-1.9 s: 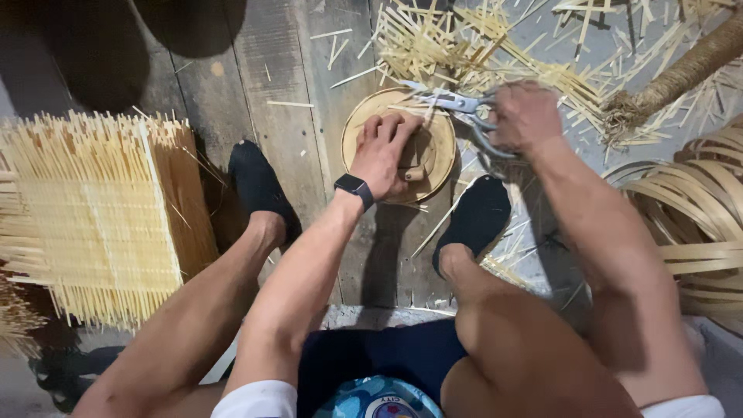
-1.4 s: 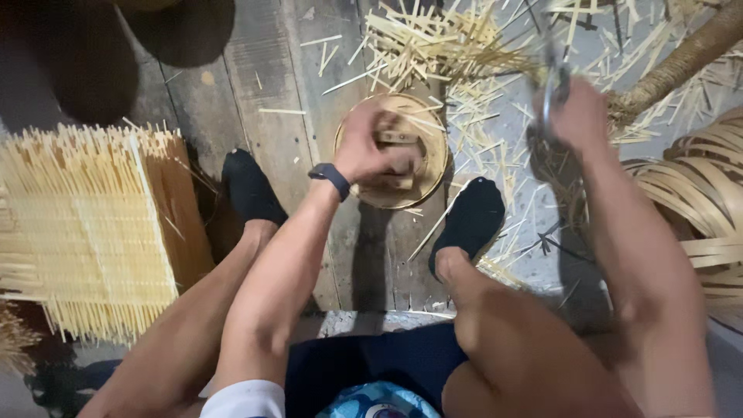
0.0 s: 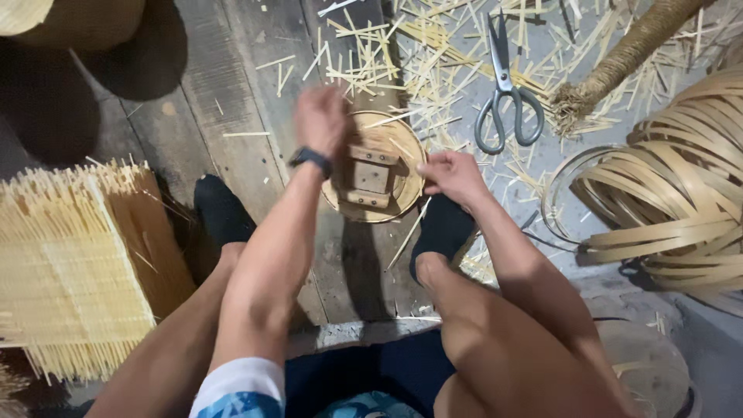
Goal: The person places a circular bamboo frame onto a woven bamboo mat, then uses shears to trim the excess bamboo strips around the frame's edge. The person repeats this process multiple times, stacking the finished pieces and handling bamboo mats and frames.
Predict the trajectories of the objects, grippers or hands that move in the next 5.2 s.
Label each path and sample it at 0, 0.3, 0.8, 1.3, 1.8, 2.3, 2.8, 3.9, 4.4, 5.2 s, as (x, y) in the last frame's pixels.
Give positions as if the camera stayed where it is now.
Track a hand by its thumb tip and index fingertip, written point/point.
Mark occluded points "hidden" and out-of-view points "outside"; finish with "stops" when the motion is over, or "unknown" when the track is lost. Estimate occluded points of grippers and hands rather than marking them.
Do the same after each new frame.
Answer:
round wooden mold with handle: (371, 168) (376, 172) (380, 157) (389, 153) (431, 144) (498, 130) (503, 131) (505, 140) (515, 129) (515, 129)
round woven bamboo tray: (371, 166) (376, 170) (379, 158) (365, 140) (344, 145) (319, 149) outside outside outside (377, 131)
left hand: (341, 99)/(337, 100) (328, 157)/(325, 154) (357, 197)/(364, 192) (343, 186)/(336, 163) (280, 143)/(290, 140) (380, 156)/(362, 134) (139, 59)/(141, 29) (74, 4)/outside (149, 45)/(144, 10) (329, 164)/(311, 150)
right hand: (422, 167)/(423, 166) (428, 177)/(429, 176) (419, 185)/(417, 188) (386, 189)/(422, 136) (451, 154)/(434, 140) (476, 149)/(535, 109) (482, 152)/(543, 111) (483, 161)/(541, 122) (482, 120)/(509, 94) (431, 134)/(433, 124)

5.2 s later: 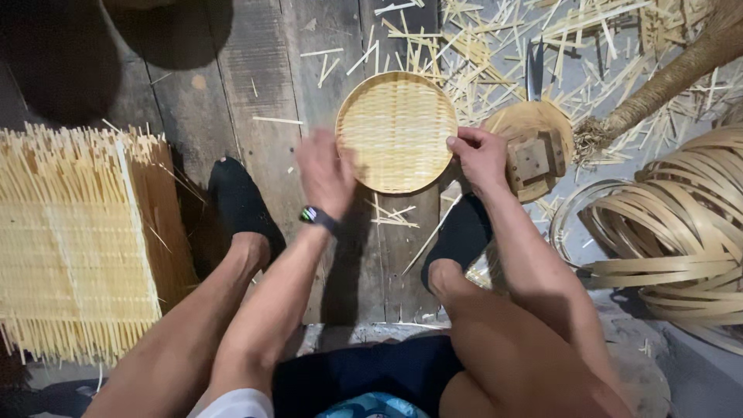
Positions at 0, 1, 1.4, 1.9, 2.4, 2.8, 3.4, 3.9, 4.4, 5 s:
round wooden mold with handle: (528, 149) (528, 149) (528, 149) (528, 149) (528, 149) (528, 149) (528, 149) (518, 156) (453, 130) (370, 117)
round woven bamboo tray: (397, 132) (392, 143) (393, 140) (391, 141) (388, 138) (381, 95) outside hidden hidden hidden
left hand: (349, 157)/(333, 140) (334, 146)/(333, 138) (333, 145)/(332, 138) (331, 142)/(331, 137) (378, 206)/(386, 182) (339, 164)/(356, 141) outside outside (386, 124)/(387, 116) (161, 198)/(62, 167)
right hand: (449, 142)/(451, 133) (450, 142)/(445, 135) (451, 143)/(443, 138) (449, 143)/(443, 139) (448, 140)/(440, 139) (476, 160)/(464, 164) (468, 185)/(461, 184) (498, 172)/(557, 138) (506, 131)/(484, 117) (442, 150)/(434, 153)

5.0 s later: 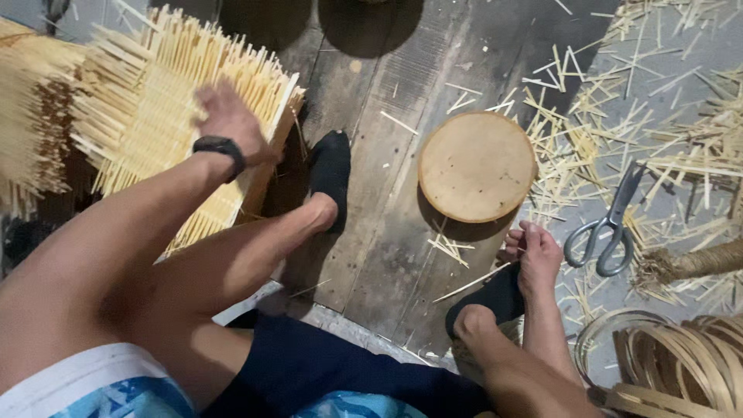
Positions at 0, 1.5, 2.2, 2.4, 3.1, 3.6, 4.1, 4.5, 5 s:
square woven bamboo mat: (180, 128) (494, 165) (494, 161) (495, 161) (501, 159) (502, 148) (507, 138) (518, 147) (531, 156)
square woven bamboo mat: hidden (294, 114) (221, 89) (176, 110) (200, 111) stops
left hand: (284, 151)/(229, 90) (426, 146)/(420, 110) (225, 75)/(185, 57) (218, 35)/(171, 19) outside outside (422, 59)/(380, 41) (436, 138)/(431, 138) (441, 141)/(435, 135)
right hand: (530, 226)/(520, 224) (533, 195)/(545, 181) (534, 193)/(547, 179) (536, 192)/(548, 179) (540, 212)/(551, 209) (547, 213)/(556, 210) (542, 192)/(553, 183) (546, 182)/(556, 174) (549, 184)/(562, 173)

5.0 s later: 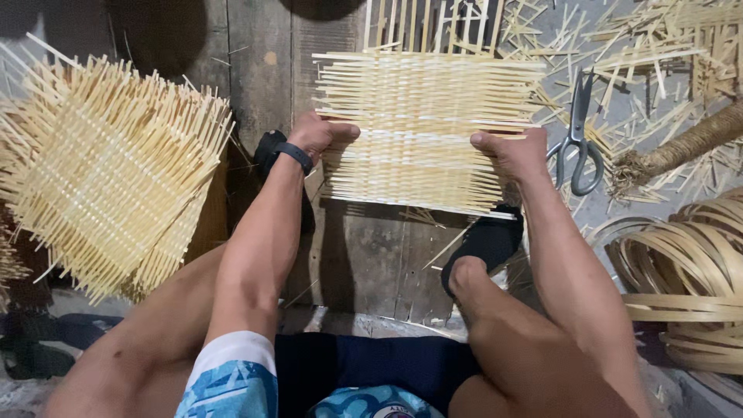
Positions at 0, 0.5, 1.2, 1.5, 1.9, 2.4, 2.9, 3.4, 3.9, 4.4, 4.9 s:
square woven bamboo mat: (420, 128) (421, 118) (436, 113) (413, 145) stops
circular bamboo frame: hidden hidden hidden hidden hidden outside (711, 183) (715, 166) (732, 194) (494, 10) (508, 94)
bunch of bamboo rings: hidden hidden hidden hidden outside outside outside outside outside outside (665, 158)
left hand: (357, 128)/(352, 123) (397, 177)/(419, 148) (399, 198)/(422, 142) (423, 178)/(428, 115) (482, 181)/(477, 120) (721, 235)/(713, 235) (635, 230)/(646, 214) (658, 237)/(663, 221) (650, 228)/(660, 221) outside (457, 109)/(471, 90)
right hand: (475, 139)/(484, 124) (481, 141)/(495, 131) outside outside outside outside outside outside (719, 227)/(717, 222) outside (620, 130)/(667, 104)

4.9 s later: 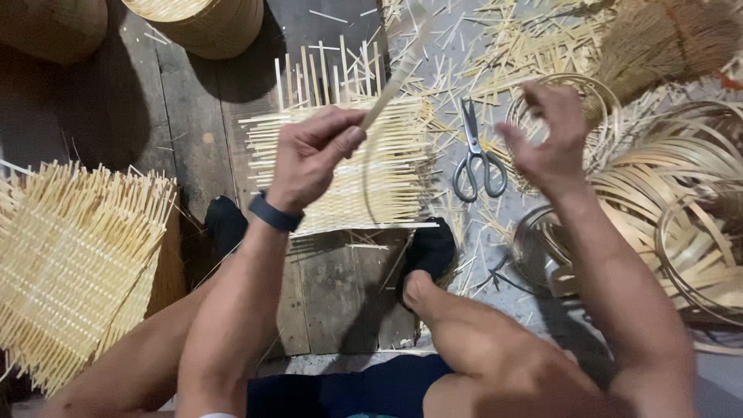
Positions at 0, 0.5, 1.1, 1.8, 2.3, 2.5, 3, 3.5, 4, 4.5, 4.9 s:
square woven bamboo mat: (342, 165) (342, 165) (342, 165) (342, 165) (342, 165) (342, 165) (342, 165) (342, 165) (342, 165) (348, 188) (352, 175)
circular bamboo frame: (389, 116) (367, 247) (384, 273) (347, 193) (343, 174) (354, 187) (355, 186) (358, 194) (355, 192) (352, 196) (354, 186)
left hand: (355, 135)/(361, 119) (363, 189)/(357, 168) (309, 162)/(340, 213) (271, 150)/(275, 169) (276, 171)/(279, 173) (300, 185)/(295, 182) (306, 197)/(299, 190) (311, 206)/(304, 200) (308, 206)/(301, 197) (331, 153)/(327, 141) (336, 143)/(337, 139)
right hand: (494, 127)/(519, 101) (401, 168)/(397, 154) (342, 206)/(334, 203) (415, 139)/(415, 169) (401, 165)/(405, 161) (400, 173)/(405, 170) (404, 181)/(408, 175) (405, 186)/(410, 181) (405, 186)/(409, 182) (337, 253)/(334, 204) (340, 223)/(336, 195)

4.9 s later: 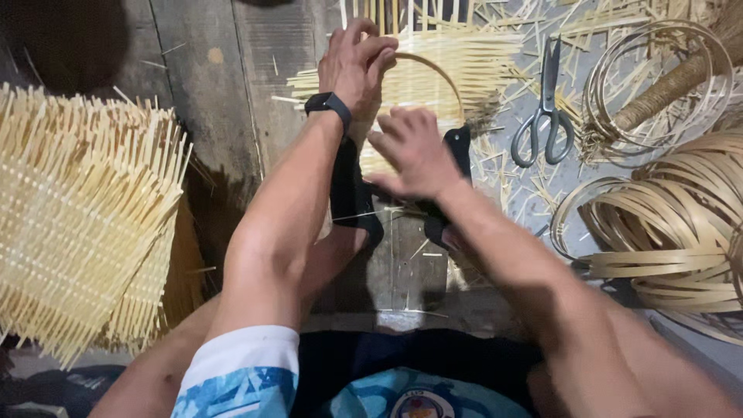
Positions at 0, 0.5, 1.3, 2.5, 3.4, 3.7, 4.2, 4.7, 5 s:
large metal shears: (546, 109) (546, 109) (546, 109) (546, 109) (542, 194) (520, 161) (496, 126) (485, 124) (494, 123)
round wooden mold with handle: hidden hidden hidden (473, 106) (409, 141) (423, 137) (426, 141) (431, 150) (422, 148)
square woven bamboo mat: (406, 104) (409, 114) (405, 132) (485, 80) (417, 153) (426, 149) (425, 151) (431, 157) (423, 151)
circular bamboo frame: (404, 118) (408, 117) (406, 125) (468, 99) (403, 146) (414, 139) (417, 141) (422, 149) (416, 147)
left hand: (392, 53)/(391, 47) (394, 33)/(384, 54) (377, 45)/(363, 35) (417, 118)/(423, 99) (430, 168)/(385, 109) (436, 172)/(409, 102) (428, 175)/(427, 107) (425, 190)/(444, 118) (436, 174)/(398, 111)
right hand: (378, 163)/(379, 127) (426, 44)/(424, 52) (386, 41)/(391, 63) (592, 170)/(593, 171) (522, 202)/(532, 203) (505, 177)/(530, 157) (503, 141)/(517, 125) (496, 139)/(513, 119) (509, 143)/(523, 121)

